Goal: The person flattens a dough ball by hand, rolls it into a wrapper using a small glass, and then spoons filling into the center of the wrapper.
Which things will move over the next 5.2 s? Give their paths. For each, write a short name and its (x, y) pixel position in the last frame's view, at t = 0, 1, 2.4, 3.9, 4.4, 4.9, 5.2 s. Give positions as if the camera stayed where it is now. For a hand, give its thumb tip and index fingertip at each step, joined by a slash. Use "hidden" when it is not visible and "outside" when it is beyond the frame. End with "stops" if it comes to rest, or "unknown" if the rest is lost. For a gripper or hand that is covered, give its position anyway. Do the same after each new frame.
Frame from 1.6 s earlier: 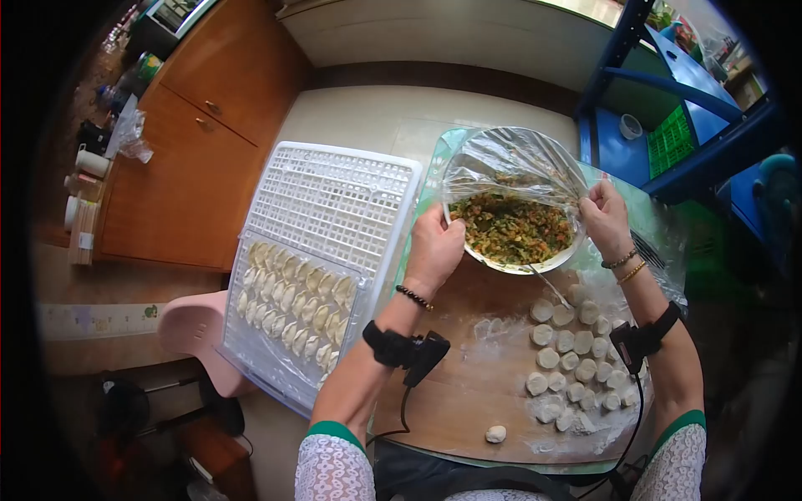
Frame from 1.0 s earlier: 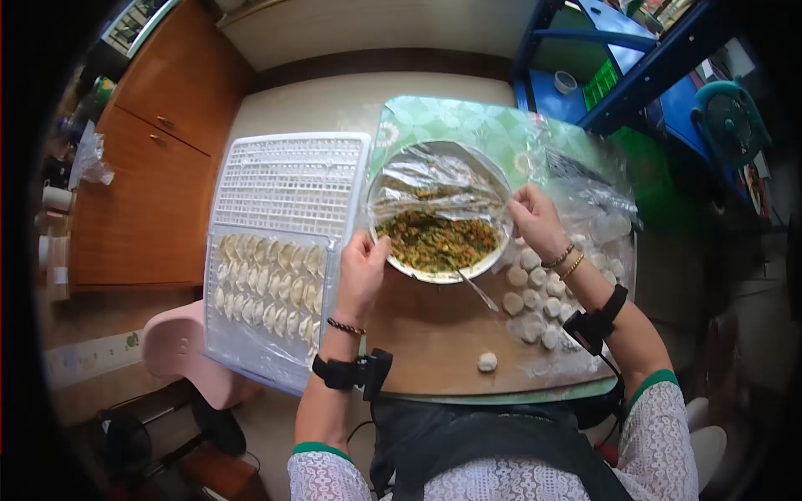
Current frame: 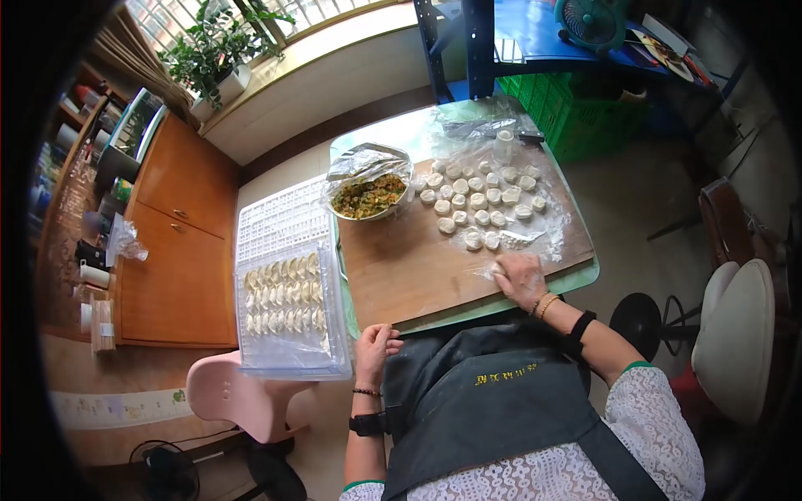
dough ball / dumpling wrapper: (496, 269) (424, 271) (441, 278) stops
small clear glass: (505, 144) (505, 144) (533, 246) (531, 322) (588, 246) (592, 252) (592, 243)
left hand: (386, 324)/(390, 328) (433, 272)/(423, 262) (462, 278)/(439, 247) (426, 255)/(406, 242) (359, 290)/(347, 292) (355, 292)/(345, 294) (388, 285)/(367, 278)
right hand: (498, 279)/(500, 268) (527, 243)/(526, 234) (553, 236)/(517, 246) (524, 318)/(521, 307) (573, 244)/(593, 241) (574, 251)/(595, 248) (576, 244)/(597, 234)

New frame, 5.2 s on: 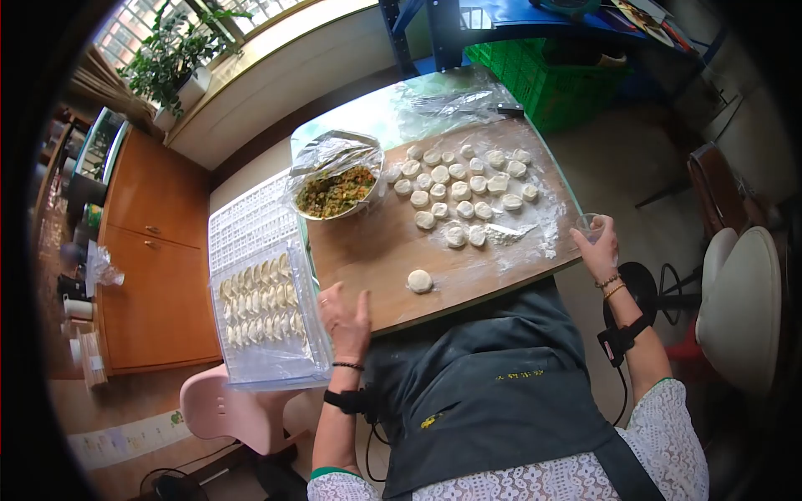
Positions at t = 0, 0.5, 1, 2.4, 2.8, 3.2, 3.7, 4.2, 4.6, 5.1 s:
small clear glass: (590, 229) (502, 269) (416, 278) (555, 255) (561, 245) (554, 252) (547, 250) (566, 226) (574, 216) (562, 202)
cluster of cut dough pieces: (460, 190) (460, 190) (460, 190) (460, 190) (460, 190) (460, 190) (461, 183) (454, 180) (441, 178) (443, 182)
left hand: (365, 294)/(342, 288) (431, 287)/(432, 271) (389, 301)/(386, 284) (522, 277)/(512, 236) (529, 266)/(512, 229) (511, 276)/(505, 241) (486, 217)/(481, 192) (533, 201)/(534, 171) (500, 175)/(494, 152) (449, 243)/(429, 202)
right hand: (572, 232)/(595, 219) (485, 289)/(499, 250) (410, 299)/(399, 250) (549, 246)/(558, 223) (564, 233)/(562, 217) (551, 243)/(555, 223) (541, 245)/(548, 223) (563, 217)/(567, 204) (573, 207)/(576, 199) (559, 196)/(564, 183)

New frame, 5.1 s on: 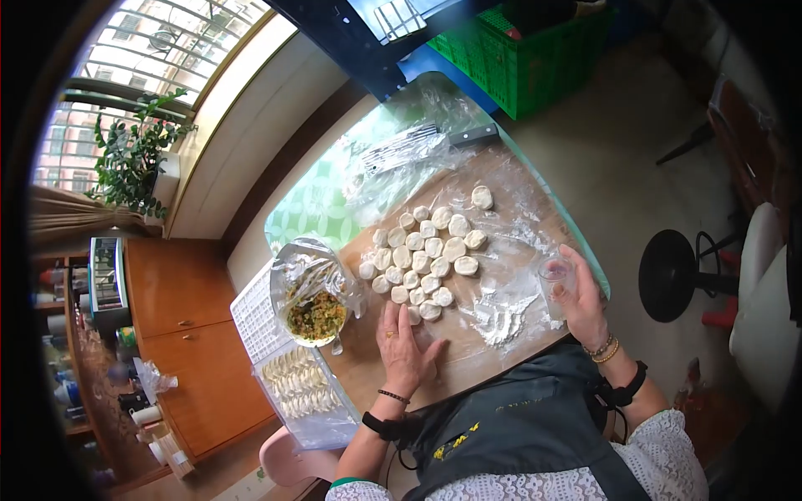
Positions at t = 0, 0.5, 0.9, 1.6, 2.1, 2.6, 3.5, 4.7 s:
dough ball / dumpling wrapper: hidden hidden hidden (425, 368) (430, 374) (434, 356) (438, 352) (430, 364)
small clear glass: (558, 286) (551, 309) (563, 312) (506, 313) (429, 373) (422, 349) (429, 338) (421, 347)
left hand: (440, 339)/(408, 306) (448, 307)/(432, 288) (497, 251)/(479, 214) (426, 373)/(410, 362) (414, 388)/(409, 378) (436, 369)/(421, 361) (437, 371)/(422, 364) (416, 389)/(412, 383)
right hand: (552, 287)/(561, 248) (541, 312)/(555, 266) (556, 316)/(569, 272) (498, 330)/(506, 281) (435, 388)/(410, 361) (416, 364)/(412, 322) (418, 352)/(414, 310) (414, 359)/(402, 322)

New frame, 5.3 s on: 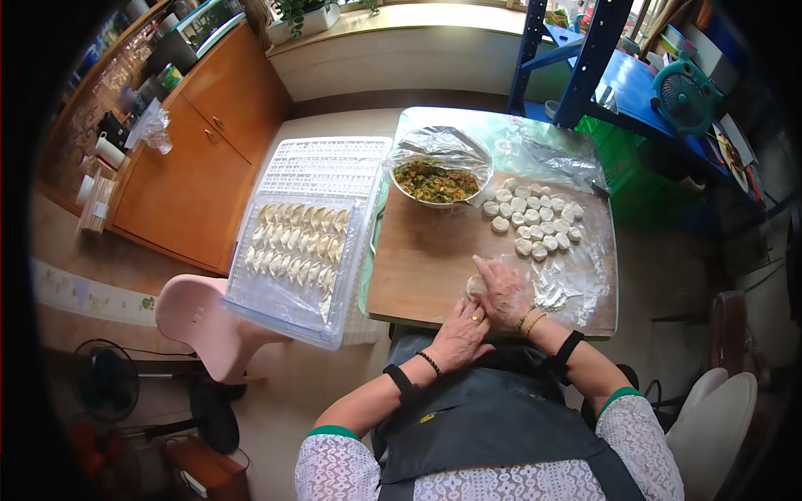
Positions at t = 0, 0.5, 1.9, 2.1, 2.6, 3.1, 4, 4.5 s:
dough ball / dumpling wrapper: (476, 288) (465, 289) (466, 284) (459, 286) (458, 290) hidden hidden (452, 291)
small clear glass: (486, 283) (472, 281) (483, 257) (467, 280) (460, 281) stops
left hand: (490, 348)/(490, 311) (482, 345)/(481, 311) (485, 336)/(480, 303) (484, 341)/(480, 309) (484, 342)/(480, 306) (489, 337)/(477, 309) (477, 324)/(468, 307) (475, 349)/(471, 313)
right hand: (472, 297)/(478, 257) (464, 297)/(460, 262) (474, 272)/(483, 232) (465, 297)/(454, 263) (460, 291)/(447, 257) (467, 288)/(448, 256) (455, 268)/(457, 232) (451, 292)/(449, 257)

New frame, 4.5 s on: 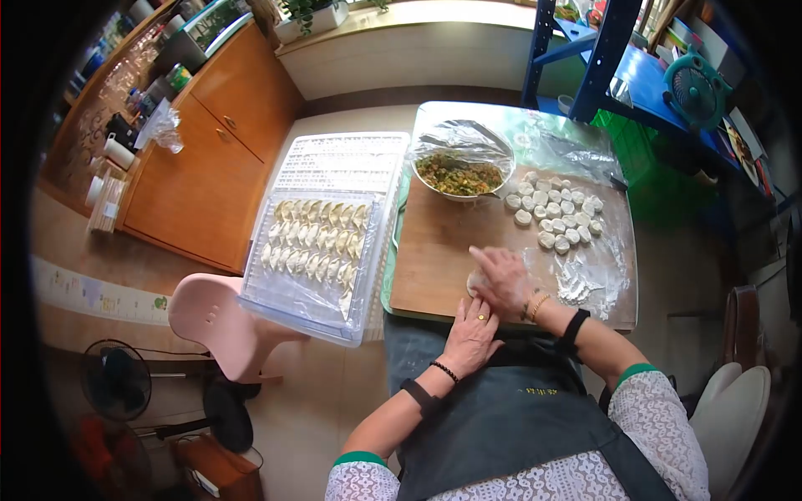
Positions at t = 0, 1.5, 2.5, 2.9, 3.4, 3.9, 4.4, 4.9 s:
dough ball / dumpling wrapper: (477, 286) (511, 285) (492, 287) (493, 286) (492, 286) (488, 287) (479, 287) (509, 282)
small clear glass: (484, 278) (515, 261) (503, 281) (499, 247) (492, 248) (494, 260) (482, 273) (528, 257)
left hand: (500, 344)/(497, 307) (527, 334)/(528, 302) (514, 344)/(515, 309) (513, 339)/(510, 304) (507, 339)/(507, 305) (496, 336)/(494, 303) (492, 342)/(490, 308) (514, 326)/(513, 289)
right hand: (477, 286)/(474, 250) (504, 273)/(512, 234) (498, 294)/(491, 260) (487, 264)/(493, 225) (480, 256)/(491, 220) (483, 268)/(493, 229) (466, 278)/(475, 240) (522, 270)/(526, 235)

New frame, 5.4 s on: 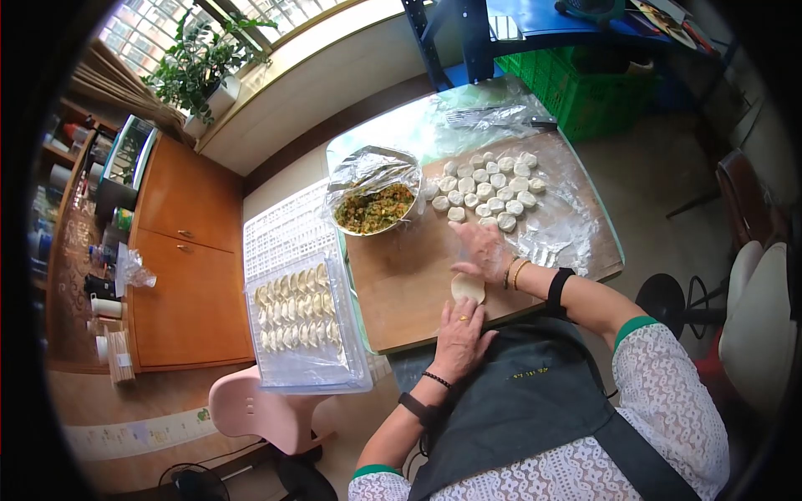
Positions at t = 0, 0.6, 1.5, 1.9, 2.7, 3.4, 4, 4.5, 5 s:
dough ball / dumpling wrapper: (467, 288) (457, 294) (443, 304) (437, 312) (462, 279) (456, 289) (445, 289) (455, 295) (449, 296)
small clear glass: (464, 248) (452, 255) (444, 290) (441, 302) (471, 278) (456, 277) (458, 262) (466, 282) (456, 277)
left hand: (493, 334)/(482, 305) (482, 331)/(468, 300) (477, 349)/(464, 319) (475, 347)/(460, 319) (496, 341)/(486, 309) (487, 334)/(475, 306) (476, 333)/(460, 304) (490, 345)/(481, 313) (483, 344)/(468, 316)
right hand: (454, 269)/(451, 225) (440, 267)/(431, 231) (437, 301)/(420, 267) (438, 319)/(414, 293) (464, 303)/(455, 262) (450, 293)/(438, 256) (451, 282)/(442, 243) (468, 298)/(444, 267) (456, 294)/(434, 265)

